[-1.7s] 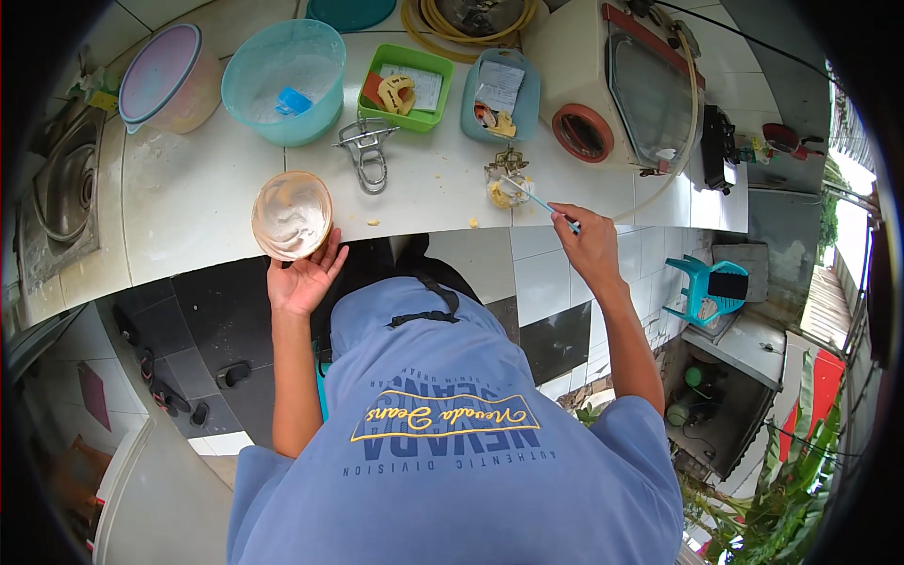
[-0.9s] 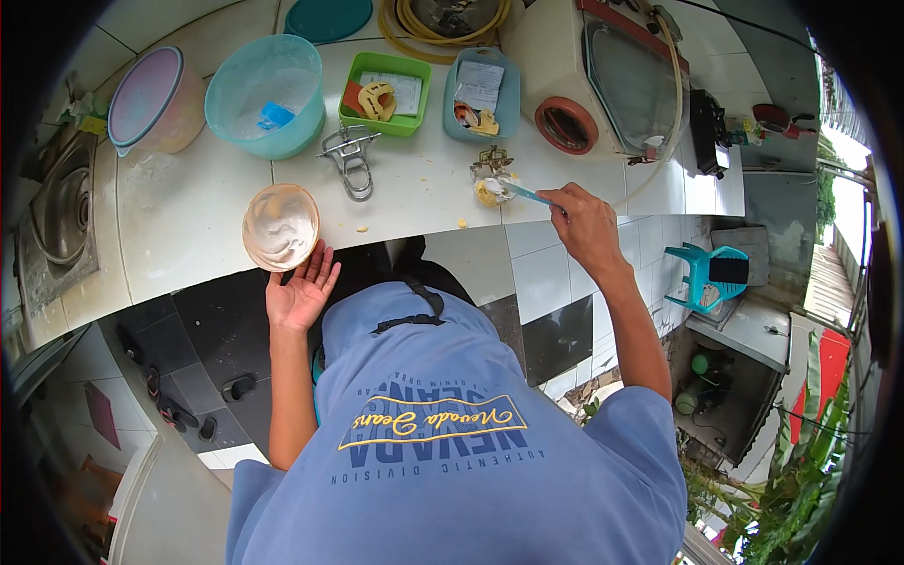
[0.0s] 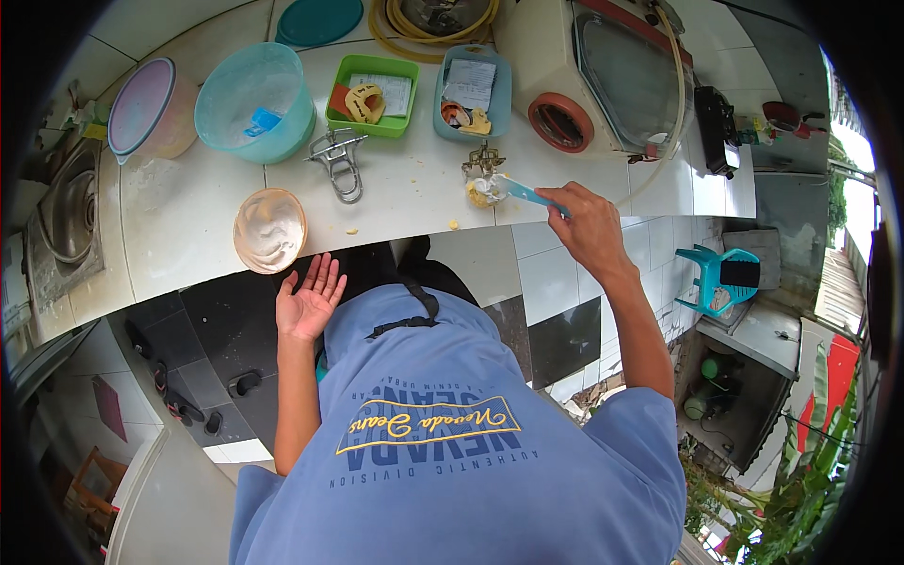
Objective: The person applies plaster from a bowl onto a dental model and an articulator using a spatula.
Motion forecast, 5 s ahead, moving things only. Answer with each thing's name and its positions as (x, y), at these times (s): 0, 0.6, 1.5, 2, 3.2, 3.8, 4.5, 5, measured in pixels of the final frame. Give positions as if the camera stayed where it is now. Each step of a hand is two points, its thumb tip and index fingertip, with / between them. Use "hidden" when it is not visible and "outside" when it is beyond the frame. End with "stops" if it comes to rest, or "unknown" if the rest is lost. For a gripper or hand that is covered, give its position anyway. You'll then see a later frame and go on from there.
light blue spatula: (527, 195) (528, 196) (527, 203) (284, 230) (310, 232) stops
left hand: (297, 272)/(318, 256) (302, 276)/(319, 261) (299, 269)/(318, 254) (369, 263)/(380, 258) (479, 171)/(482, 171) (482, 171)/(482, 169) (477, 162)/(485, 157) (468, 161)/(474, 158)
right hand: (553, 210)/(541, 197) (553, 214)/(542, 195) (563, 228)/(550, 209) (305, 242)/(300, 223) (483, 175)/(519, 163) (478, 185)/(513, 166) (510, 171)/(524, 158) (550, 178)/(546, 171)

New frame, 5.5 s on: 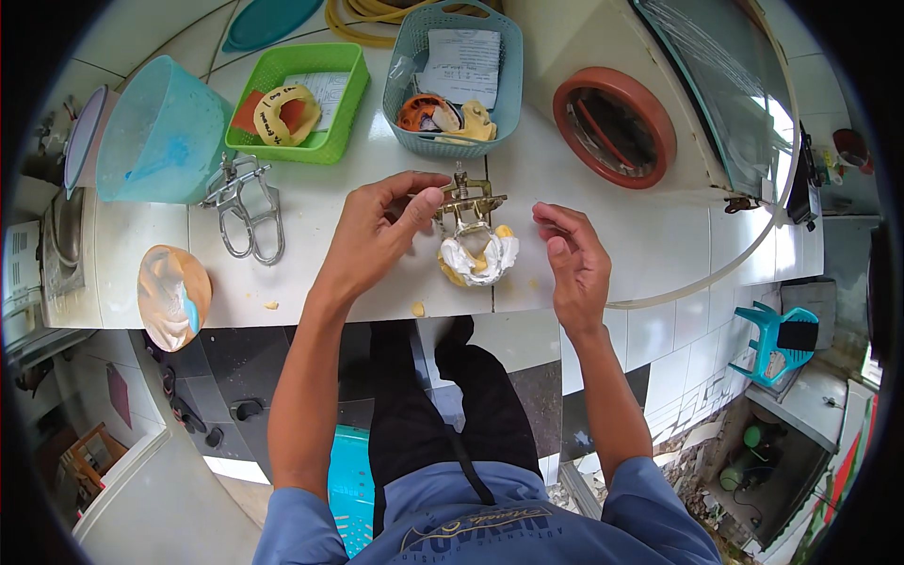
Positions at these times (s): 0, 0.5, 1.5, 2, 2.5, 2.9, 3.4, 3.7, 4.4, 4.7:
orange plaster mixing bowl: (174, 297) (174, 297) (185, 279) (167, 335) (168, 386) (187, 382) (254, 401) (383, 393) (404, 405) (404, 405)
light blue spatula: (191, 312) (191, 312) (186, 302) (196, 346) (198, 394) (226, 436) (394, 440) (476, 424) (551, 248) (519, 246)
left hand: (437, 192)/(443, 188) (431, 198)/(424, 184) (187, 268)/(225, 245) (169, 299)/(206, 269) (179, 315)/(203, 301) (192, 320)/(220, 296) (212, 322)/(253, 271) (328, 352)/(357, 312) (365, 378)/(382, 333) (367, 379)/(380, 331)
right hand: (548, 237)/(541, 210) (552, 235)/(551, 208) (205, 362)/(197, 327) (242, 375)/(223, 345) (250, 430)/(230, 400) (273, 471)/(254, 437) (481, 459)/(446, 438) (525, 415)/(497, 402) (588, 285)/(571, 250) (579, 282)/(554, 254)

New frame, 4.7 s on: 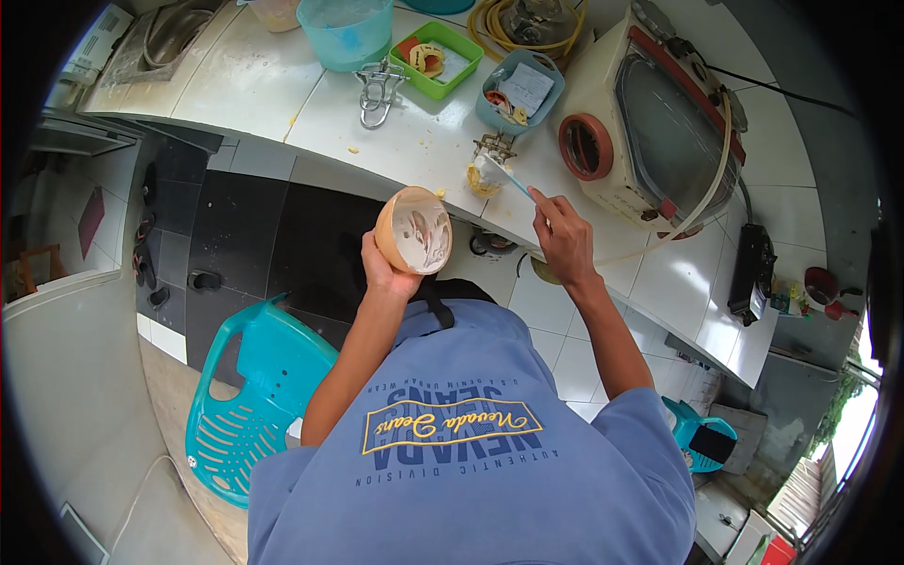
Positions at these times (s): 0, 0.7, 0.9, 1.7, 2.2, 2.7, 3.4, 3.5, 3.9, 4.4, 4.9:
orange plaster mixing bowl: (414, 232) (414, 235) (413, 240) (407, 235) (402, 243) (403, 226) (407, 211) (407, 212) (399, 195) (395, 182) (412, 209)
light blue spatula: (514, 181) (512, 184) (510, 185) (535, 192) (510, 184) (462, 225) (451, 217) (446, 205) (438, 232) (501, 228) (469, 214)
left hand: (383, 228)/(406, 204) (383, 231)/(407, 210) (382, 235)/(407, 216) (375, 232)/(399, 210) (373, 240)/(396, 218) (362, 211)/(392, 192) (359, 189)/(398, 170) (356, 182)/(395, 166) (353, 186)/(382, 165) (337, 171)/(372, 143) (358, 187)/(394, 165)
right hand: (539, 216)/(530, 192) (539, 217)/(530, 193) (535, 219)/(525, 194) (561, 224)/(550, 201) (545, 203)/(525, 188) (515, 241)/(493, 222) (482, 242)/(465, 221) (486, 235)/(465, 210) (464, 254)/(443, 239) (529, 254)/(522, 221) (507, 247)/(487, 221)

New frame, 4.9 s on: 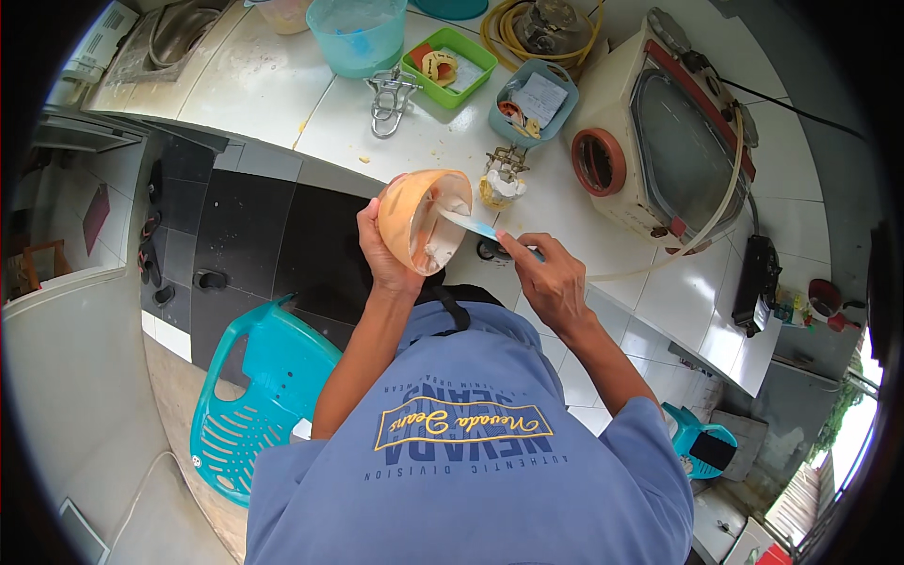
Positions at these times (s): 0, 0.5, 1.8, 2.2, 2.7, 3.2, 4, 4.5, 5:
orange plaster mixing bowl: (425, 222) (415, 229) (426, 223) (391, 227) (375, 270) (383, 278) (407, 335) (430, 326) (455, 308)
light blue spatula: (482, 229) (506, 220) (487, 246) (538, 179) (509, 146) (522, 209) (511, 190) (557, 205) (574, 281)
left hand: (370, 199)/(407, 177) (371, 217)/(400, 198) (386, 219)/(410, 198) (354, 229)/(373, 205) (342, 277)/(353, 251) (348, 284)/(360, 259) (379, 351)/(382, 324) (403, 340)/(404, 314) (410, 332)/(418, 296)
right hand: (519, 262)/(500, 237) (526, 251)/(519, 228) (517, 260)/(512, 236) (564, 190)/(556, 173) (542, 139)/(533, 133) (555, 219)/(542, 208) (554, 184)/(529, 182) (600, 204)/(583, 200) (604, 288)/(585, 282)

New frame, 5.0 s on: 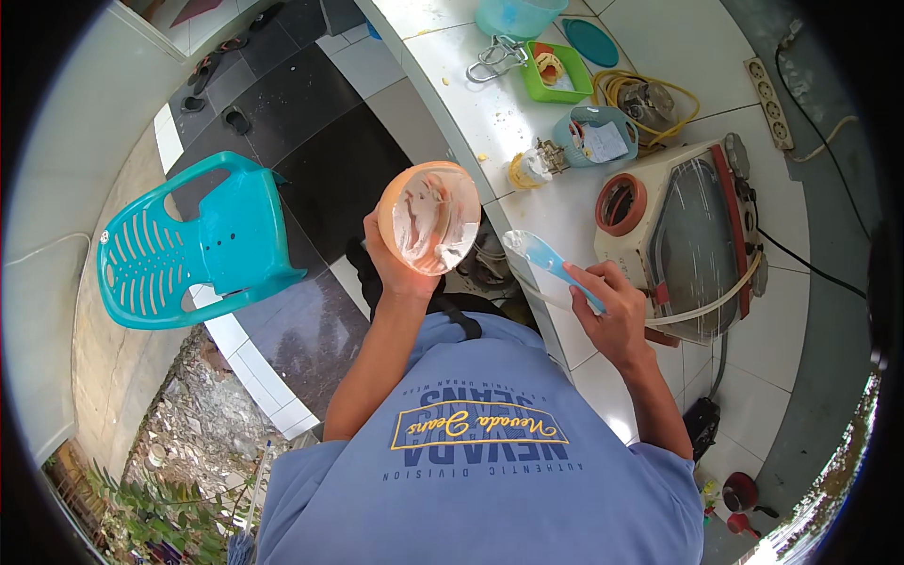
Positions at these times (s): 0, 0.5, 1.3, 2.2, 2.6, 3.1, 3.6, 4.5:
orange plaster mixing bowl: (429, 218) (444, 223) (417, 243) (404, 211) (384, 229) (368, 230) (396, 226) (395, 243)
light blue spatula: (549, 261) (505, 236) (545, 204) (558, 213) (585, 181) (545, 134) (463, 260) (550, 205)
left hand: (377, 207)/(408, 183) (395, 204)/(429, 185) (373, 230)/(402, 213) (368, 208)/(391, 186) (350, 226)/(369, 203) (336, 231)/(356, 206) (340, 218)/(371, 190) (352, 240)/(376, 217)
right hand: (572, 289)/(561, 264) (537, 273)/(524, 247) (552, 223)/(549, 204) (586, 231)/(578, 215) (611, 191)/(601, 179) (578, 153)/(566, 136) (499, 274)/(483, 252) (561, 222)/(558, 204)

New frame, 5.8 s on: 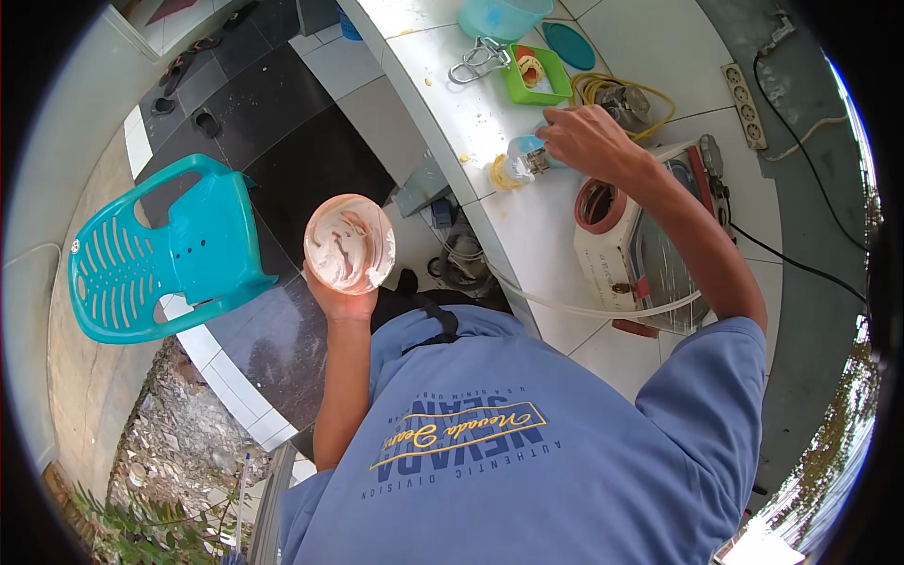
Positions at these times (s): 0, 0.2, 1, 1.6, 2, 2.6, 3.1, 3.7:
orange plaster mixing bowl: (349, 244) (343, 243) (361, 240) (412, 211) (429, 217) (397, 229) (443, 145) (476, 54)
light blue spatula: (525, 145) (531, 147) (544, 191) (531, 253) (520, 245) (519, 214) (488, 204) (475, 89)
left hand: (310, 247)/(329, 221) (305, 247)/(324, 221) (324, 238)/(344, 215) (364, 202)/(394, 178) (377, 195)/(414, 178) (355, 223)/(383, 201) (410, 123)/(443, 114) (482, 18)/(498, 42)
right hand: (552, 144)/(557, 143) (554, 140)/(560, 140) (563, 202)/(559, 197) (543, 281)/(540, 256) (542, 270)/(537, 243) (537, 248)/(535, 226) (510, 237)/(509, 214) (488, 137)/(497, 106)

